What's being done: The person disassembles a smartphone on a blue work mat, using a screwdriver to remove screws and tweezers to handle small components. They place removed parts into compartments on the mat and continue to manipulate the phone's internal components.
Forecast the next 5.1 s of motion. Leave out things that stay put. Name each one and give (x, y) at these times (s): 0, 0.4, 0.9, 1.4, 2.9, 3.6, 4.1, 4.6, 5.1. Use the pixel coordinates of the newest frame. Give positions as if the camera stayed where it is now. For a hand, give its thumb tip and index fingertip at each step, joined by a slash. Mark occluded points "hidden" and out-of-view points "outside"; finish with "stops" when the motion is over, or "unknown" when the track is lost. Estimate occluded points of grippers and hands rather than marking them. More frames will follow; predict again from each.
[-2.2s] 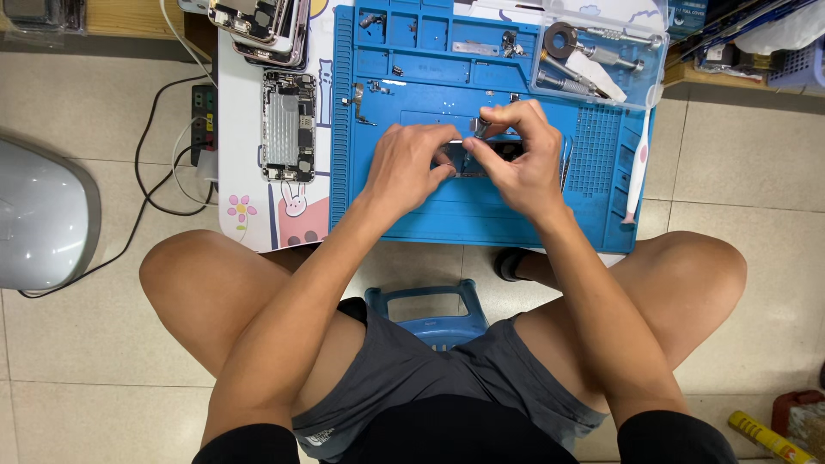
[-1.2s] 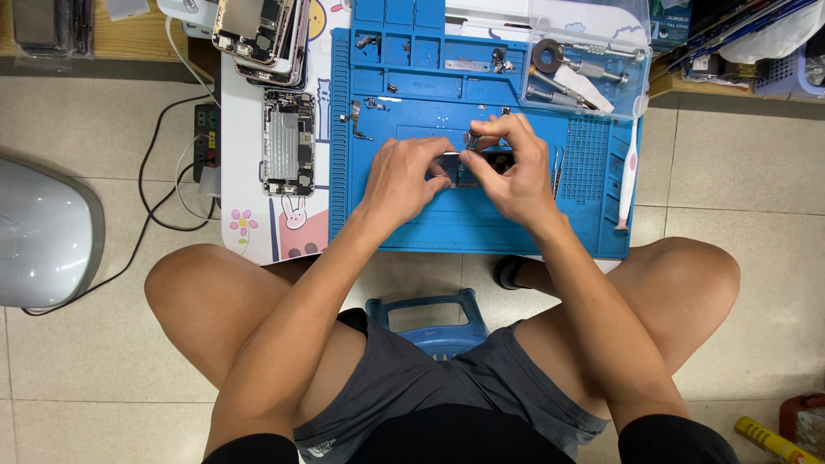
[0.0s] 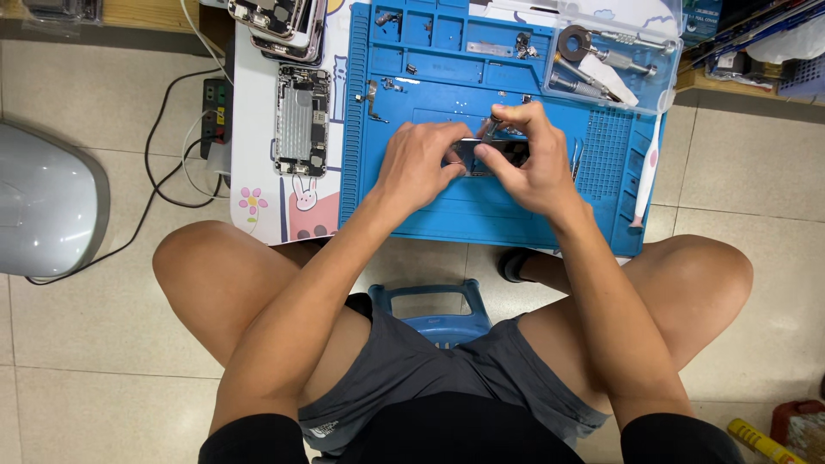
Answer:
light blue metal screwdriver: (486, 130) (487, 129) (487, 129) (488, 130) (573, 125) (656, 105) (611, 95) (597, 94) (600, 92)
left hand: (459, 168)/(473, 138) (461, 169)/(475, 135) (460, 168)/(472, 138) (458, 167)/(475, 135) (466, 169)/(469, 148) (477, 166)/(460, 164) (475, 167)/(461, 162) (480, 174)/(459, 160) (481, 172)/(464, 165)
right hand: (481, 146)/(496, 116) (481, 144)/(490, 116) (482, 142)/(498, 117) (475, 140)/(494, 124) (565, 119)/(619, 85) (664, 98)/(666, 101) (614, 96)/(619, 96) (595, 103)/(605, 93) (601, 110)/(630, 90)

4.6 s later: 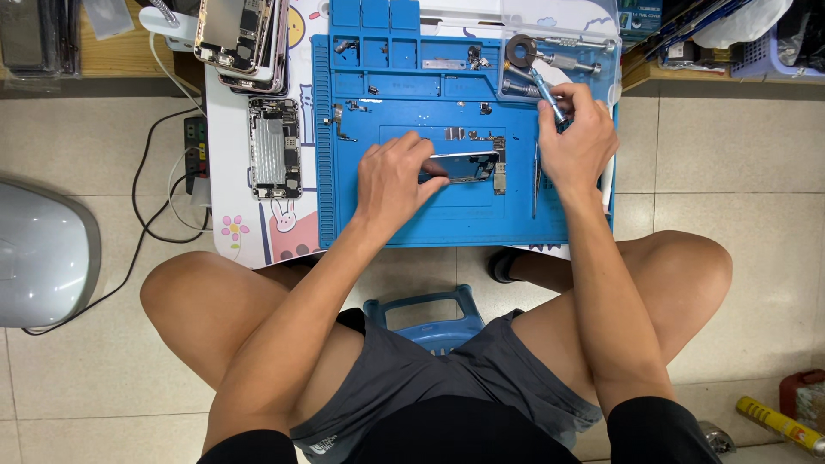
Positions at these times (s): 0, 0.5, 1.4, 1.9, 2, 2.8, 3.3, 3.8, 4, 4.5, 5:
silver phone housing: (447, 168) (446, 167) (446, 168) (443, 166) (444, 166) (447, 143) (438, 138) (435, 132) stops
left hand: (448, 181)/(425, 169) (448, 178)/(431, 173) (443, 180)/(426, 171) (441, 181)/(429, 160) (440, 181)/(429, 162) (461, 177)/(443, 162) (445, 157)/(445, 170) (432, 148)/(427, 168) (425, 147)/(422, 168) (426, 145)/(441, 153) (443, 169)/(432, 143)
right hand: (545, 103)/(553, 94) (551, 109)/(575, 88) (471, 174)/(464, 146) (471, 173)/(462, 143) (466, 170)/(463, 144) (486, 152)/(479, 138) (475, 164)/(458, 158) (467, 162)/(459, 150) (460, 166)/(458, 161) (462, 177)/(457, 182) (452, 179)/(448, 176)

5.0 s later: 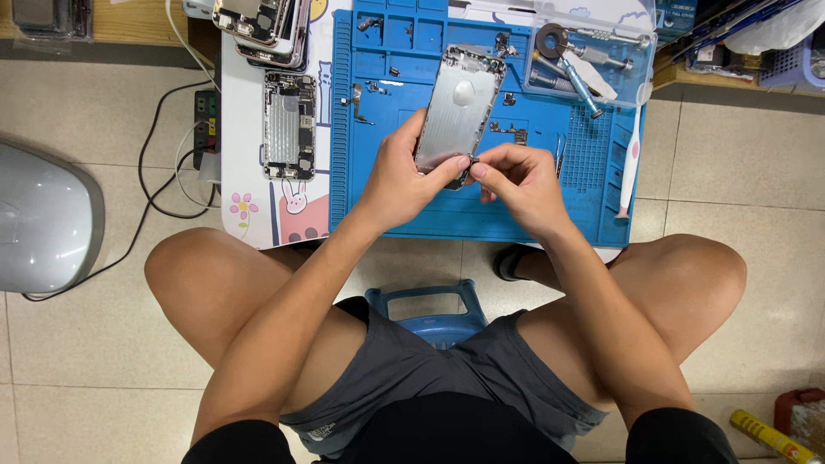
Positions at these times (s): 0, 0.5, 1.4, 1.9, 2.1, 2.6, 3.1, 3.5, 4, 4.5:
silver phone housing: (459, 116) (449, 143) (446, 148) (454, 150) stops
curved metal tweezers: (561, 159) (561, 159) (556, 146) (540, 81) (514, 63) (480, 47) (480, 47) (480, 53) (488, 56) (482, 35)
left hand: (466, 156)/(455, 129) (426, 161)/(446, 131) (405, 159)/(440, 136) (427, 158)/(445, 142) (425, 158)/(444, 145) (420, 163)/(438, 146) stops
right hand: (472, 168)/(468, 165) (570, 149)/(579, 158) (564, 142)/(569, 139) (541, 96)/(540, 86) (516, 80)/(515, 71) (502, 67)/(499, 60) (501, 68)/(496, 62) (502, 73)/(497, 66) stops

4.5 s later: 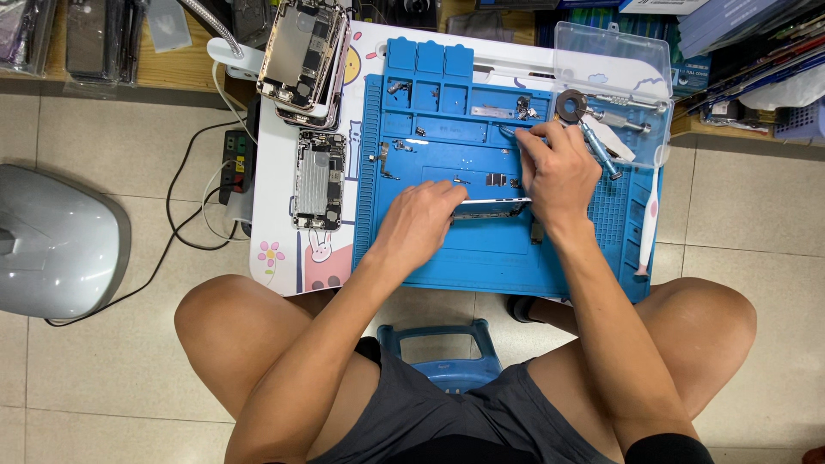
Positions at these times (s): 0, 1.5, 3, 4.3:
curved metal tweezers: (518, 135) (483, 240) (498, 248) (490, 256)
right hand: (526, 140)/(521, 134) (493, 229)/(484, 232) stops

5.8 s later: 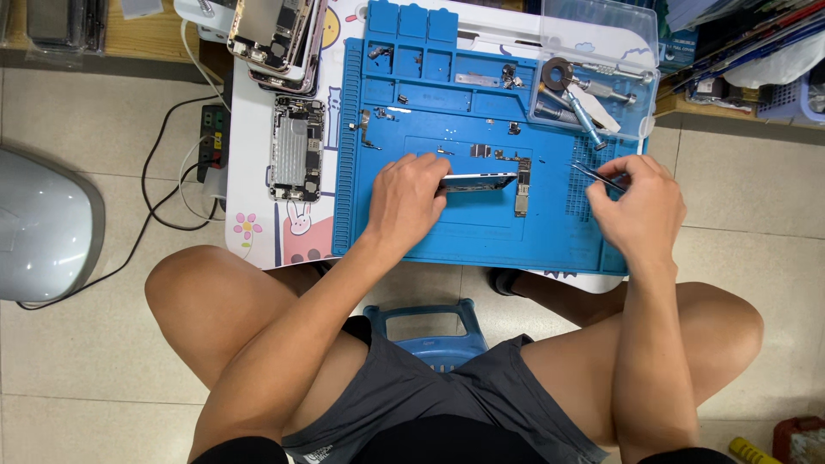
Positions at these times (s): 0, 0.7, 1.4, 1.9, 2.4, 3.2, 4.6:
light blue metal screwdriver: (583, 119) (583, 119) (626, 119) (591, 120) (554, 119) (537, 121) (523, 151)
left hand: (437, 190)/(438, 186) (438, 189)/(442, 183) (442, 195)/(448, 177) (444, 194)/(447, 177) (444, 193)/(446, 178) (455, 198)/(450, 178) (471, 161)/(476, 152)
right hand: (599, 186)/(600, 177) (599, 155)/(614, 156) (623, 119)/(630, 105) (590, 123)/(593, 117) (540, 112)/(545, 104) (525, 114)/(528, 108) (524, 136)/(511, 147)

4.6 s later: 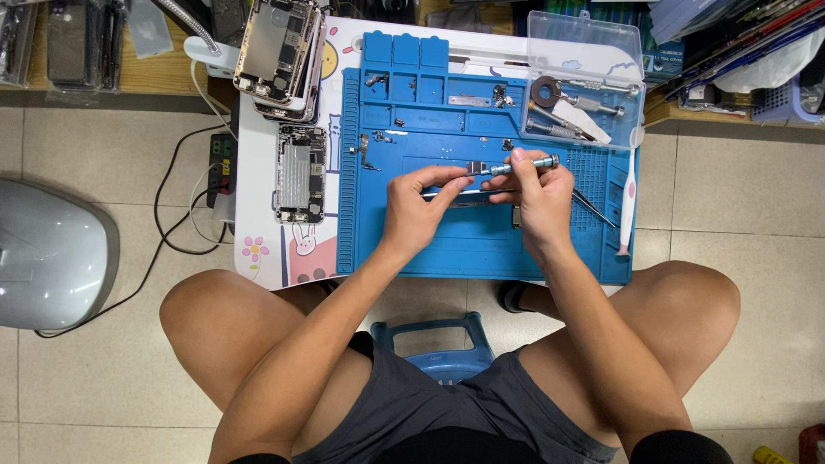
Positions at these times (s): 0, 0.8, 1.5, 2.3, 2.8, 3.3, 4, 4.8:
light blue metal screwdriver: (516, 166) (516, 167) (517, 167) (516, 165) (531, 169) (504, 189) (479, 199) (474, 201)
left hand: (466, 178)/(470, 169) (470, 183)/(470, 171) (469, 184)/(469, 172) (433, 214)/(452, 189) (439, 212)/(446, 194) stops
right hand: (515, 152)/(504, 163) (516, 152)/(505, 164) (515, 153)/(506, 165) (518, 152)/(513, 159) (566, 145)/(534, 161) (522, 160)/(512, 179) (465, 189)/(472, 197) (461, 192)/(468, 199)

